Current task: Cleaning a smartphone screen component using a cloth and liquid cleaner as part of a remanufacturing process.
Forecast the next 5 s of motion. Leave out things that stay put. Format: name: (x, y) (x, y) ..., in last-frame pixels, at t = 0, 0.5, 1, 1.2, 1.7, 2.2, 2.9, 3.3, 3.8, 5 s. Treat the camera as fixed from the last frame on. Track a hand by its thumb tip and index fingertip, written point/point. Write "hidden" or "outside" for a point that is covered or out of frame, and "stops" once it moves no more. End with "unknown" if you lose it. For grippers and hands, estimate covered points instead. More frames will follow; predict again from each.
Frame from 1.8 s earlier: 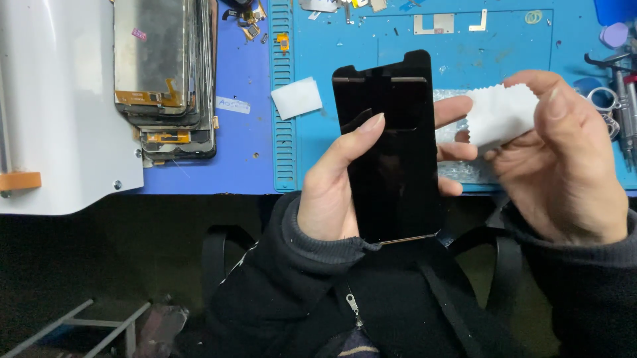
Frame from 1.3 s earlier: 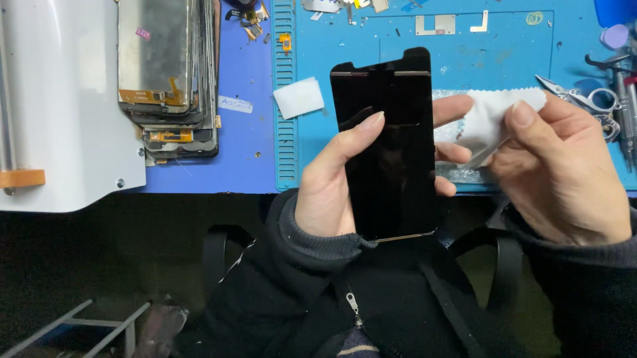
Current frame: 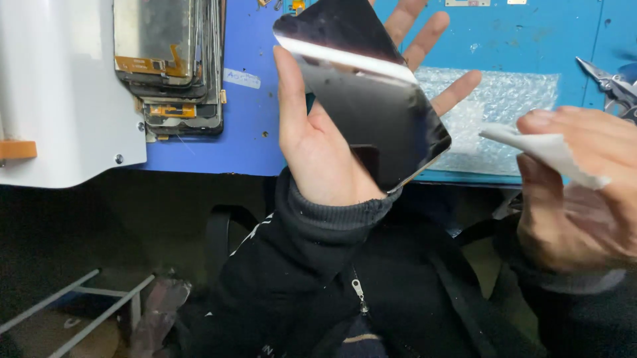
black smartphone screen panel: (362, 92) (361, 82) (339, 73) (352, 67) (327, 87) (332, 93) (368, 114) (438, 117) (467, 119) (482, 95)
white cleaning cloth with zigzag edges: (545, 152) (425, 155) (398, 147) (379, 126) (393, 207) (422, 206) (451, 206) (522, 190) (558, 168) (607, 200)
left hand: (274, 57)/outside (271, 60)/outside (262, 72)/outside (271, 84)/(345, 9) (233, 82)/outside (223, 90)/outside (231, 138)/(336, 11) (279, 98)/(376, 29) (369, 109)/(385, 51) (411, 145)/(412, 88)
right hand: (522, 155)/(541, 143) (430, 188)/(415, 166) (417, 209)/(383, 162) (406, 199)/(366, 151) (479, 247)/(434, 199) unknown

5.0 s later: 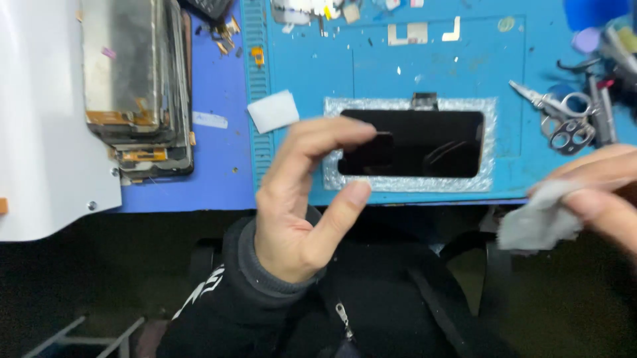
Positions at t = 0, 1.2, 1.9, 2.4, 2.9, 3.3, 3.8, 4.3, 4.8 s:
white cleaning cloth with zigzag edges: (539, 219) (285, 143) (332, 188) (539, 185) (517, 163) stops
clear cleaner bottle with green label: hidden outside outside outside outside (492, 321) (416, 262) (425, 259) (439, 247)
white bottle cap: hidden outside (553, 50) outside outside (516, 341) (410, 289) (414, 299) (296, 145)
left hand: (362, 186)/(355, 141) (269, 159)/(268, 146) (312, 193)/(304, 174) (536, 175)/(548, 144) (534, 171)/(566, 132) outside/(548, 305) (439, 308)/(391, 265) (415, 317)/(441, 278) (327, 151)/(287, 136)
right hand: (598, 196)/(584, 186) outside outside outside outside (498, 340)/(485, 257) (383, 277)/(395, 248) (381, 258)/(397, 227) (390, 253)/(434, 225)

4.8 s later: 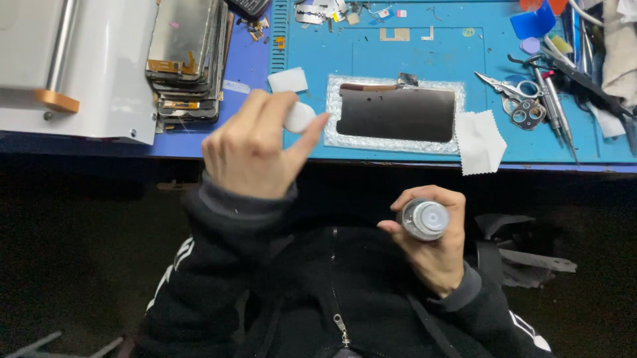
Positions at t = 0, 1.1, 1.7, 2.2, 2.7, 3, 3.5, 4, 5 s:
white cleaning cloth with zigzag edges: (480, 141) (486, 149) (467, 183) (440, 196) (439, 198) (446, 197) (455, 197) (467, 199) (452, 204)
clear cleaner bottle with green label: (423, 219) (520, 244) (522, 226) (484, 214) (489, 207) (500, 206) (516, 203) (555, 200) (541, 117)
left hand: (324, 119)/(292, 105) (487, 130)/(483, 105) (470, 176)/(471, 129) (427, 196)/(431, 155) (427, 200)/(434, 165) (432, 199)/(442, 171) (439, 199)/(452, 181) (444, 199)/(459, 183) (430, 198)/(446, 187)
right hand: (380, 228)/(417, 197) (477, 231)/(513, 213) (465, 230)/(517, 191) (441, 222)/(488, 185) (475, 222)/(491, 173) (529, 219)/(503, 171) (539, 213)/(507, 171) (500, 215)/(523, 168) (497, 209)/(492, 163)

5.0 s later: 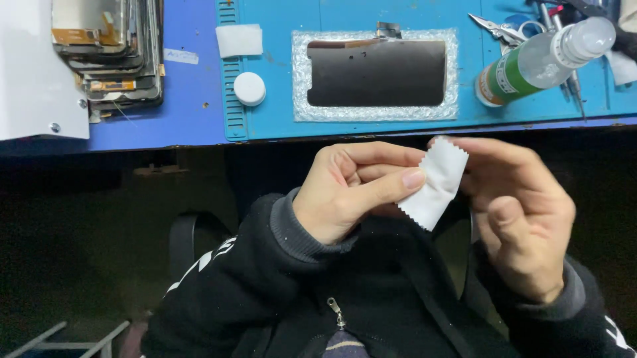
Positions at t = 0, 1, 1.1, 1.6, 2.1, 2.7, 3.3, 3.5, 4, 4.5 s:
white cleaning cloth with zigzag edges: (436, 183) (503, 218) (514, 219) (625, 184) outside outside outside outside outside outside
clear cleaner bottle with green label: (532, 68) (532, 68) (532, 68) (532, 68) (549, 65) (549, 59) (537, 68) (549, 65) stops
white bottle cap: (249, 88) (310, 114) (414, 164) (590, 153) (604, 48) (581, 45) (572, 47) (582, 46) (578, 50) (593, 45)
left hand: (410, 179)/(429, 162) (319, 131)/(297, 81) (412, 184)/(413, 132) (579, 158)/(595, 116) (572, 109)/(556, 24) (568, 93)/(541, 42) (554, 96)/(540, 35) (562, 95)/(539, 34) (564, 92)/(535, 41) (560, 98)/(533, 46)
right hand: (490, 193)/(483, 133) (520, 207)/(511, 200) (519, 216)/(519, 204) (574, 186)/(593, 126) (614, 72)/(617, 12) (586, 80)/(576, 16) (599, 89)/outside (604, 91)/(576, 2) (606, 88)/(636, 3) (595, 90)/outside

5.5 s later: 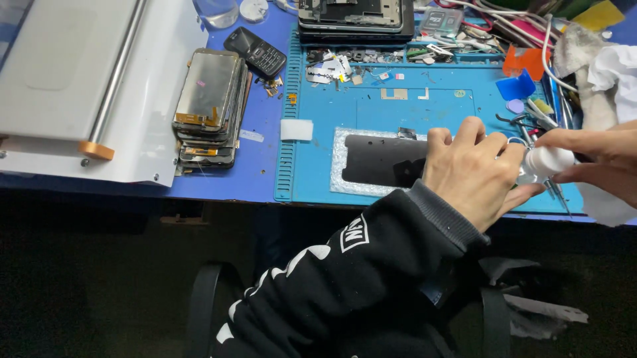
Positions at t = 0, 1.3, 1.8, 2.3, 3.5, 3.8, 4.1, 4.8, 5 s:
white cleaning cloth with zigzag edges: (607, 199) hidden hidden (530, 201) (436, 224) (437, 202) (443, 200) (449, 198) (451, 198)
clear cleaner bottle with green label: (530, 167) hidden hidden hidden outside stops
white bottle cap: (553, 158) hidden hidden hidden hidden outside stops

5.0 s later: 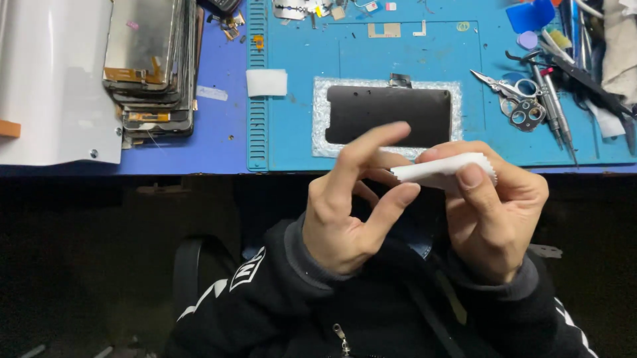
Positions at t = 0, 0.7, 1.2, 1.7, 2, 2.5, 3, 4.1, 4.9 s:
black smartphone screen panel: (388, 114) (388, 114) (389, 124) (384, 122) (390, 114) (408, 90) (398, 51) (321, 59) (311, 60)
white cleaning cloth with zigzag edges: (443, 172) (539, 191) (533, 132) (492, 110) (509, 97) (509, 82) (503, 66) (448, 121) (410, 116)
left hand: (411, 178)/(395, 140) (383, 186)/(388, 142) (350, 173)/(357, 62) (351, 165)/(347, 57) (357, 166)/(324, 76) (371, 156)/outside (352, 124)/outside (247, 78)/(304, 7) (256, 67)/(304, 7)
right hand: (475, 169)/(441, 167) (572, 192)/(523, 202) (517, 127)/(517, 128) (467, 104)/(469, 100) (489, 92)/(484, 90) (505, 71)/(488, 65) (510, 54)/(482, 54) (452, 116)/(441, 110) (421, 120)/(397, 104)

